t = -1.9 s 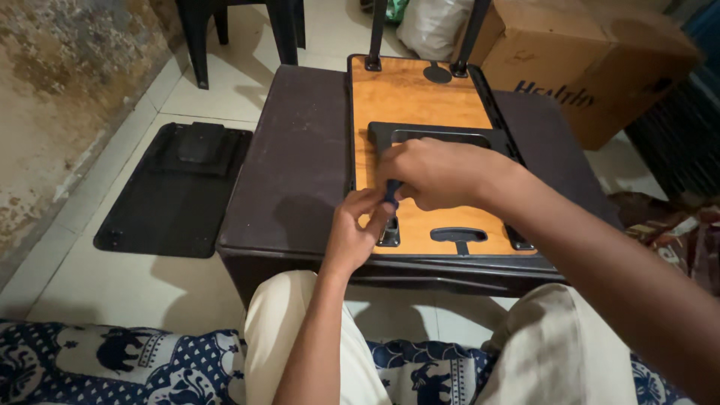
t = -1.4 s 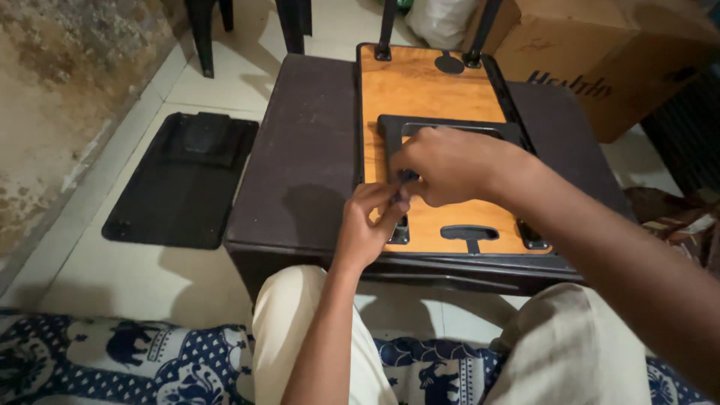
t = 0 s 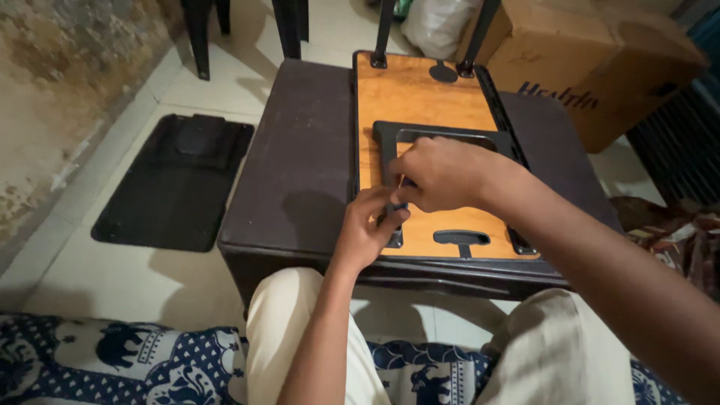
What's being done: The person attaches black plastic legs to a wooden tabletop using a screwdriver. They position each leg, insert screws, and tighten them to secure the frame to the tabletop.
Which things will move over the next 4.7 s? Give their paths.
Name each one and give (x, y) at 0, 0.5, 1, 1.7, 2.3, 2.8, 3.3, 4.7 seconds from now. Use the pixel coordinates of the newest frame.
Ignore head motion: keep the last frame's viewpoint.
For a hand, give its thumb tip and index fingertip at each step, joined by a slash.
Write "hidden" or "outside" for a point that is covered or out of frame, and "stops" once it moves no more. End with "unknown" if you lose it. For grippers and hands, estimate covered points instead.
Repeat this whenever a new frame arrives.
blue-handled screwdriver: (401, 196) (398, 195) (456, 207) (446, 217) (445, 218) (439, 214) (438, 217) (430, 222)
left hand: (408, 212)/(402, 198) (398, 213)/(396, 203) (396, 231)/(394, 207) (396, 237)/(398, 210) stops
right hand: (404, 206)/(401, 190) (403, 211)/(392, 200) (471, 209)/(465, 195) (458, 222)/(452, 209) (460, 223)/(452, 211) (452, 215)/(443, 205) (451, 217)/(443, 207) (447, 226)/(434, 215)

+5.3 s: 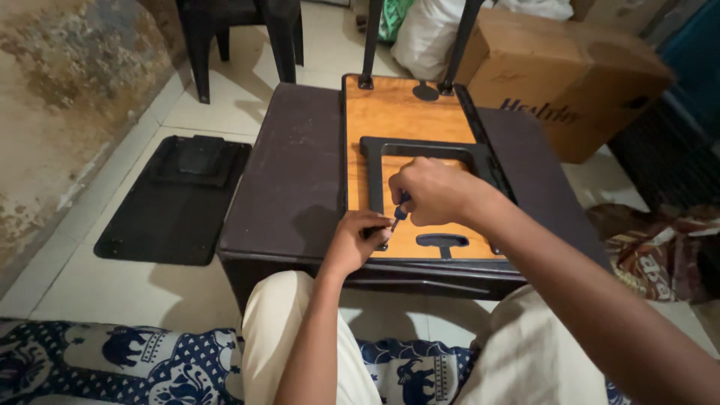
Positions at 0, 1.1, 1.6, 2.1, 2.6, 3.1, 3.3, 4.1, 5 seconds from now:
blue-handled screwdriver: (402, 210) (565, 216) (542, 219) (532, 221) (528, 222) (519, 220) (519, 220) (521, 217) (525, 203)
black U-shaped plastic leg frame: (425, 146) (437, 137) (428, 143) stops
left hand: (391, 232)/(392, 221) (382, 212)/(374, 189) (389, 204)/(376, 185) (456, 254)/(455, 236) (457, 253)/(457, 236) (457, 252)/(458, 235) (458, 248)/(459, 230) (459, 250)/(458, 231) (513, 224)/(514, 216)
right hand: (414, 209)/(404, 203) (609, 202)/(599, 202) (554, 205)/(585, 179) (535, 210)/(560, 184) (530, 211)/(553, 186) (517, 215)/(530, 188) (519, 216)/(527, 185) (516, 213)/(535, 180) (517, 212)/(529, 182)

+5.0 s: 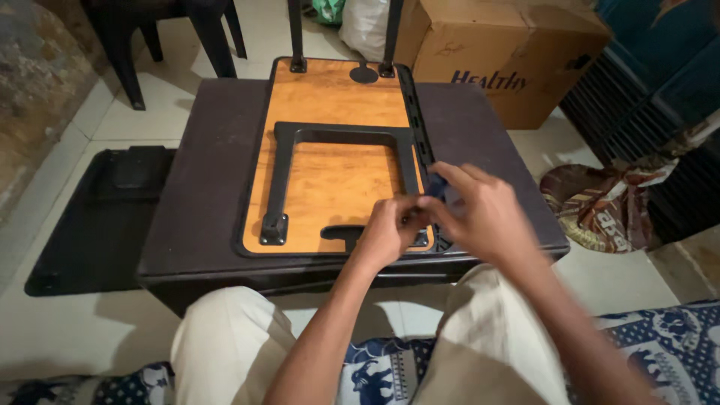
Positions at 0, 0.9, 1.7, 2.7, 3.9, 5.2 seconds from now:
blue-handled screwdriver: (434, 191) (419, 207) (432, 212) (458, 218) (447, 210) (471, 199)
left hand: (432, 213)/(434, 203) (408, 233)/(415, 227) (412, 231)/(404, 224) (408, 248)/(419, 218) (414, 250)/(420, 219) (408, 189)/(396, 186)
right hand: (428, 202)/(436, 167) (427, 211)/(431, 198) (436, 219)/(436, 209) (472, 224)/(461, 209) (454, 219)/(440, 212) (473, 202)/(469, 193)

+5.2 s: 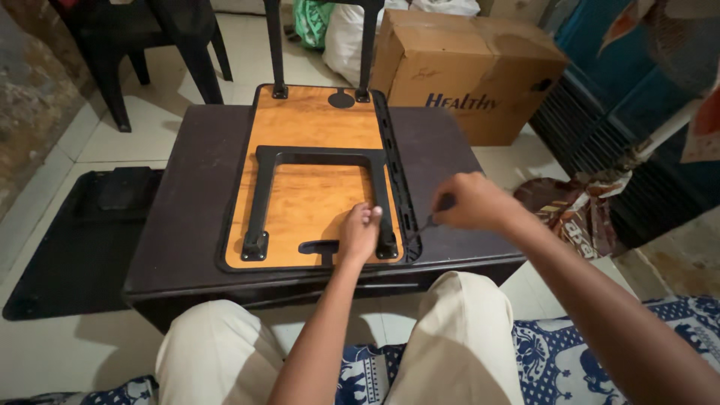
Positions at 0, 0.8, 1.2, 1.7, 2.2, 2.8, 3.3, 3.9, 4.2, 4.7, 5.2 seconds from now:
blue-handled screwdriver: (436, 215) (462, 204) (465, 198) (451, 188) (427, 194) (415, 201) (413, 210) (413, 214) (410, 210) (407, 217) (405, 198)
black U-shaped plastic leg frame: (321, 155) (325, 143) (306, 138) (310, 215) (331, 251) stops
left hand: (383, 207)/(374, 205) (390, 207)/(371, 202) (407, 206)/(388, 206) (397, 252)/(384, 252) (386, 262)/(392, 240) (381, 218)/(384, 214) (382, 220)/(385, 215) (383, 223)/(384, 217) (383, 224)/(386, 220) (380, 222)/(383, 215) (368, 221)/(375, 214)
right hand: (438, 218)/(434, 209) (467, 205)/(471, 199) (459, 201)/(468, 188) (443, 195)/(450, 181) (420, 201)/(424, 189) (415, 211)/(417, 199) (418, 217)/(420, 206) (418, 222)/(420, 212) (421, 220)/(408, 206) (426, 228)/(402, 214) (405, 205)/(401, 193)

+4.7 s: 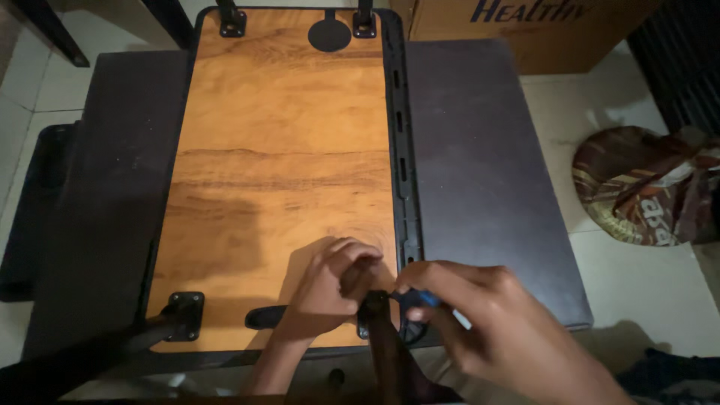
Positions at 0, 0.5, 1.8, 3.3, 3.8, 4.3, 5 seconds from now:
blue-handled screwdriver: (412, 298) (407, 284) (377, 333) (242, 199) (156, 274) (182, 258) (180, 261)
left hand: (371, 272)/(377, 261) (351, 275)/(363, 264) (346, 279)/(361, 263) (176, 268)/(182, 264) (194, 254)/(215, 239) (215, 284)/(225, 265) (222, 287)/(230, 272)
right hand: (444, 326)/(403, 296) (406, 303)/(402, 270) (433, 336)/(375, 325) (244, 222)/(224, 205) (168, 286)/(156, 261) (193, 274)/(186, 248) (190, 271)/(188, 251)

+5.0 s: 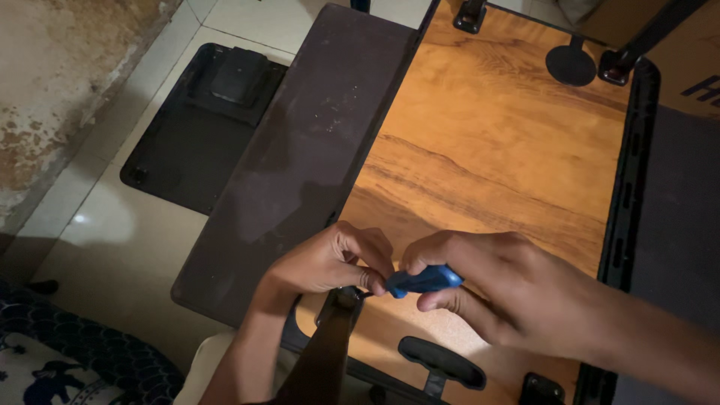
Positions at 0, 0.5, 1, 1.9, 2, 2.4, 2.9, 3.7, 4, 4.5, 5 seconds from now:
blue-handled screwdriver: (411, 282) (411, 282) (413, 280) (403, 285) (401, 285) (470, 239) outside outside outside outside outside
left hand: (382, 297)/(393, 284) (380, 297)/(392, 282) (378, 300)/(394, 283) (378, 272)/(393, 272) (378, 270)/(394, 269) (379, 244)/(396, 234) (238, 304)/(246, 284) outside outside outside outside
right hand: (425, 302)/(420, 274) (412, 314)/(413, 285) (404, 299)/(415, 275) (468, 313)/(428, 291) (456, 310)/(421, 290) (515, 260)/(506, 233) outside unknown

